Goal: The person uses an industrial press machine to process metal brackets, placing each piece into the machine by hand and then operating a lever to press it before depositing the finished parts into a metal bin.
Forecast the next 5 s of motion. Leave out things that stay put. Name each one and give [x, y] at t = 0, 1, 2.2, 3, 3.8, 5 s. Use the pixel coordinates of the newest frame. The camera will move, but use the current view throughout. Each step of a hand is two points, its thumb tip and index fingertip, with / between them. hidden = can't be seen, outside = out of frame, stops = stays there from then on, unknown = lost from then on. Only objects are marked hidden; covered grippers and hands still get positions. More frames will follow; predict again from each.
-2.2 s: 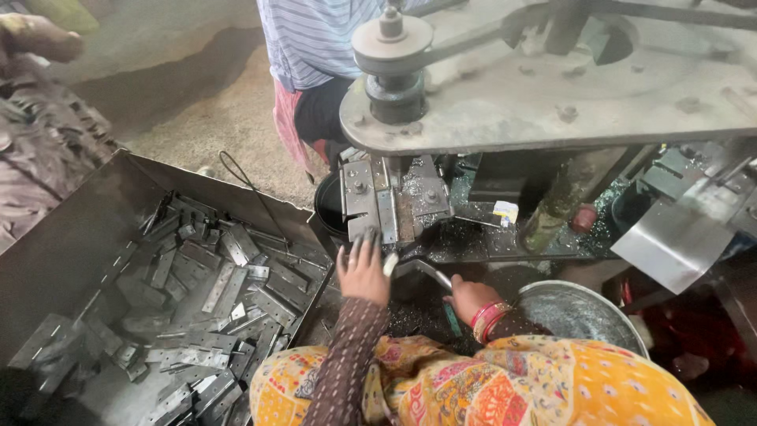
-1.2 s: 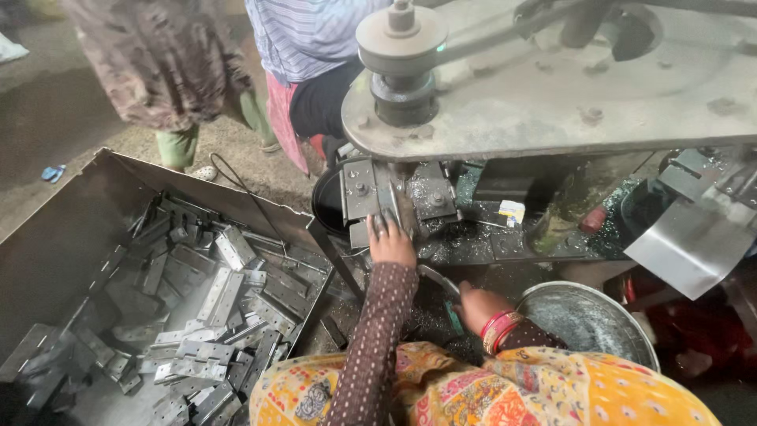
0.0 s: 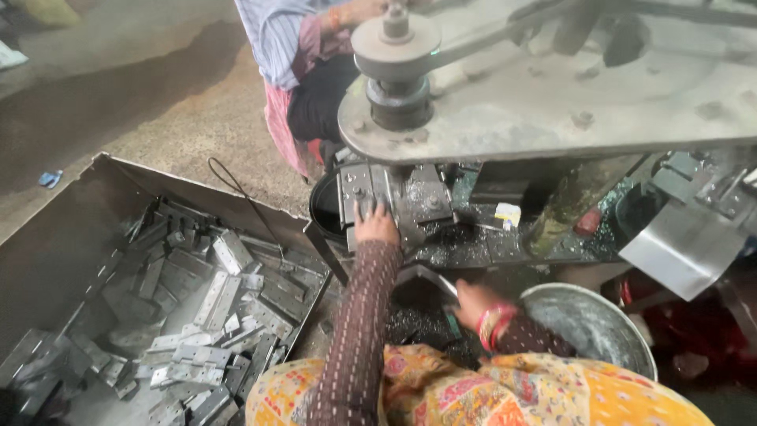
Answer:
steel hinge bracket: [389, 192] [408, 239] [394, 222] [393, 213] [391, 202] [387, 184]
left hand: [389, 225]/[388, 217] [395, 257]/[395, 248] [407, 262]/[392, 237] [397, 249]/[388, 232] [396, 234]/[391, 217] [330, 273]/[316, 259]
right hand: [450, 307]/[462, 295] [447, 279]/[463, 258] [443, 311]/[453, 286] [449, 315]/[458, 308] [448, 307]/[462, 294] [459, 280]/[470, 255]

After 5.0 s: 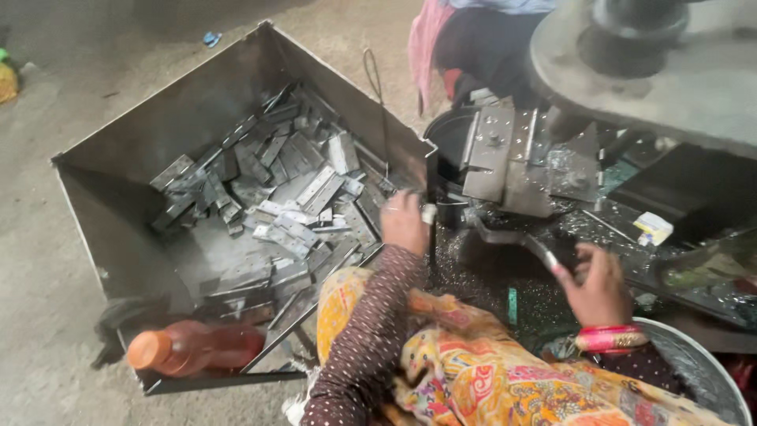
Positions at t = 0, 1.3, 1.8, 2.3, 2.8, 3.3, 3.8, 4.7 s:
bent metal lever handle: [528, 241] [528, 241] [528, 241] [535, 248] [534, 253] [522, 256] stops
steel hinge bracket: hidden [377, 188] [393, 180] [499, 200] [512, 186] [517, 171] stops
left hand: [425, 213]/[417, 195] [371, 198]/[366, 182] [385, 199]/[374, 170] [490, 224]/[491, 201] [513, 213]/[506, 192] [515, 197]/[509, 178] [528, 197]/[515, 179] [520, 205]/[513, 183]
right hand: [556, 271]/[581, 251] [547, 272]/[563, 254] [547, 266]/[564, 248] [547, 271]/[562, 256] [545, 272]/[558, 258] [530, 300]/[548, 284] [529, 302]/[543, 290] [530, 296]/[546, 290]

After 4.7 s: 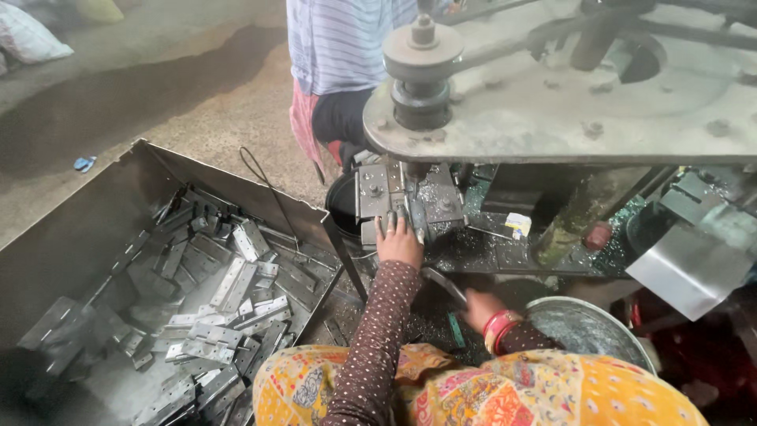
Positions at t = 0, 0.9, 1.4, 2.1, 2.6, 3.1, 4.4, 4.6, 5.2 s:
steel hinge bracket: [408, 214] [402, 203] [407, 198] [405, 194] [403, 192] [402, 200] [378, 218] [406, 221] [408, 213]
left hand: [416, 238]/[406, 221] [408, 222]/[397, 208] [408, 224]/[407, 222] [411, 228]/[406, 216] [403, 215]/[401, 212] [408, 234]/[406, 222] [378, 244]/[362, 228] [417, 250]/[400, 229] [412, 238]/[404, 223]
right hand: [457, 314]/[469, 303] [460, 325]/[471, 316] [456, 313]/[470, 304] [461, 323]/[472, 316] [462, 326]/[476, 319] [458, 279]/[475, 264] [458, 279]/[475, 262] [460, 279]/[477, 262] [458, 326]/[469, 303]

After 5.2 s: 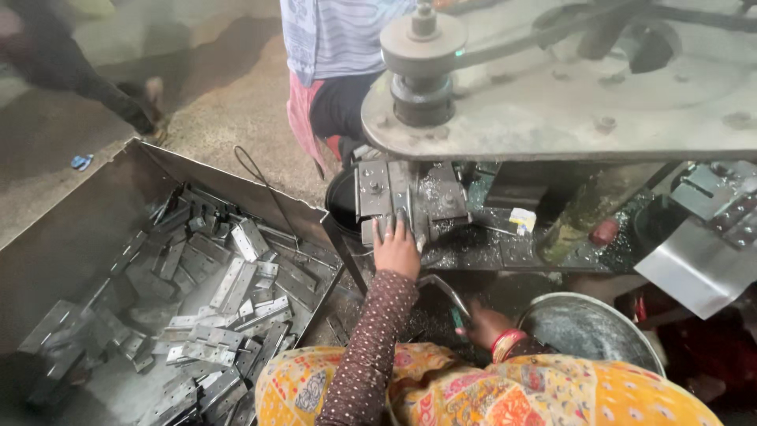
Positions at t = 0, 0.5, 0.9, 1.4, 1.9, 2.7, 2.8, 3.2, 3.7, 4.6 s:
bent metal lever handle: [442, 286] [441, 279] [439, 283] [437, 283] [438, 274] stops
steel hinge bracket: [409, 211] [403, 196] [404, 193] [403, 193] [404, 182] stops
steel hinge bracket: hidden hidden hidden hidden hidden hidden hidden [267, 268] [376, 239] [392, 238]
left hand: [414, 236]/[406, 221] [410, 234]/[402, 220] [408, 220]/[404, 210] [407, 222]/[403, 216] [405, 210]/[403, 205] [318, 291]/[288, 289] [309, 290]/[299, 291] [277, 286]/[280, 284] [358, 253]/[350, 254] [382, 269]/[363, 234]
right hand: [459, 324]/[470, 301] [462, 326]/[474, 316] [458, 317]/[468, 300] [457, 318]/[470, 310] [455, 311]/[469, 303] [455, 287]/[468, 273] [456, 288]/[469, 273] [462, 287]/[474, 270] [458, 288]/[468, 272] [454, 290]/[467, 274]

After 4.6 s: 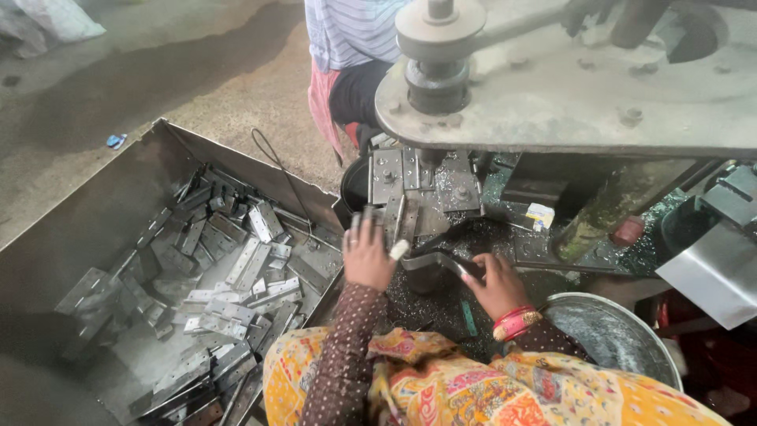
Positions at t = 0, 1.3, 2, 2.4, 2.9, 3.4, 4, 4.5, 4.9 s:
bent metal lever handle: [444, 259] [453, 266] [451, 277] [452, 265] [446, 260] stops
steel hinge bracket: [405, 221] [417, 190] [420, 179] [419, 171] [422, 181] [412, 218] [401, 211] [404, 206] [425, 203]
left hand: [393, 252]/[376, 216] [423, 216]/[415, 200] [422, 209]/[418, 196] [416, 195]/[414, 183] [420, 218]/[421, 207] [416, 226]/[413, 222] [381, 230]/[376, 204] [399, 234]/[379, 209] [433, 233]/[422, 212]
right hand: [465, 276]/[478, 261] [471, 306]/[483, 288] [471, 321]/[482, 310] [468, 304]/[483, 289] [469, 270]/[487, 258] [472, 268]/[492, 251] [469, 274]/[486, 258] [470, 275]/[485, 261] [469, 275]/[484, 264]

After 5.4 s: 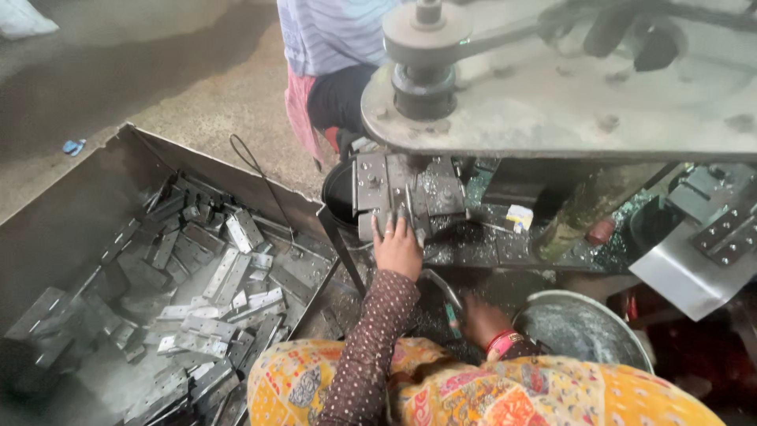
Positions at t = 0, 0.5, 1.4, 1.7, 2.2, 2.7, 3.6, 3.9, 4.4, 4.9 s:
bent metal lever handle: [440, 283] [442, 289] [433, 271] [435, 273] [433, 273] [438, 289] [427, 268] stops
steel hinge bracket: [409, 209] [406, 204] [401, 187] [397, 175] [395, 175] [402, 180] stops
steel hinge bracket: hidden hidden hidden hidden hidden hidden hidden hidden [264, 260] [391, 228]
left hand: [416, 241]/[406, 220] [408, 226]/[402, 215] [402, 214]/[398, 206] [404, 213]/[401, 201] [402, 209]/[397, 205] [404, 207]/[403, 205] [289, 311]/[277, 292] [287, 287]/[277, 289] [264, 276]/[264, 265] [384, 267]/[392, 245]
right hand: [453, 325]/[465, 295] [459, 324]/[474, 312] [452, 310]/[469, 298] [454, 319]/[467, 305] [455, 319]/[469, 303] [459, 324]/[473, 318] [458, 279]/[473, 264] [460, 281]/[472, 267] [450, 280]/[462, 265] [452, 283]/[465, 268]

